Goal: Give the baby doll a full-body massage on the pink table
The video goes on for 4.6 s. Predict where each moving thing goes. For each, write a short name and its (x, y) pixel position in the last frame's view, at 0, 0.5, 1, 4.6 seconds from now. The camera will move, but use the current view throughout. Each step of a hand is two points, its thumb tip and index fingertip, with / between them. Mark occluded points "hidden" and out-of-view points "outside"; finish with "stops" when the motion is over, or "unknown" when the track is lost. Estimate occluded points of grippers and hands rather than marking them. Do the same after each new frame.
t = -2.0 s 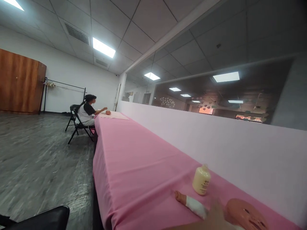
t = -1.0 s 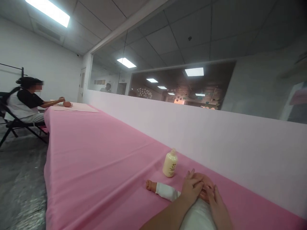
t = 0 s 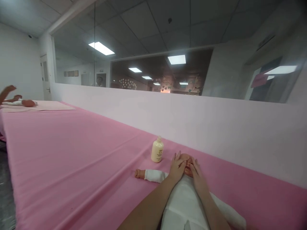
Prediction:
baby doll in white suit: (185, 204) (186, 206) (185, 205) (181, 196)
right hand: (192, 164)/(193, 158) (191, 164)/(195, 160) (191, 164)/(190, 158) (187, 163)/(186, 157)

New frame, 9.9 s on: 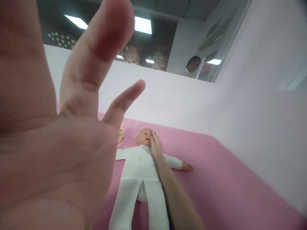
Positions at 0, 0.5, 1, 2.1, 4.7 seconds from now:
baby doll in white suit: (141, 167) (142, 169) (144, 166) (143, 168) (148, 167)
right hand: (153, 136)/(153, 130) (153, 136)/(154, 131) (152, 135)/(157, 131) (151, 136)/(154, 129) (142, 133)/(136, 141)

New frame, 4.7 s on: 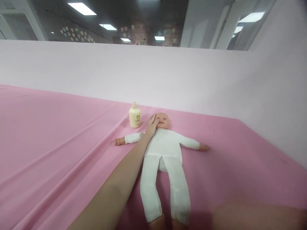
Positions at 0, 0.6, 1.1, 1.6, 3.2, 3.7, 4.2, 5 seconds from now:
right hand: (157, 118)/(152, 125) (158, 121)/(151, 124) (158, 122)/(151, 116) unknown

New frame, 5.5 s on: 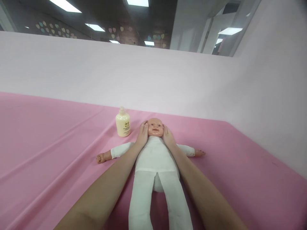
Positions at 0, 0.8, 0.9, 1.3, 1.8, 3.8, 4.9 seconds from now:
left hand: (147, 124)/(148, 121) (145, 124)/(147, 122) (148, 124)/(147, 121) (156, 129)/(148, 120) (152, 125)/(147, 120) (156, 130)/(148, 120) (147, 124)/(147, 121)

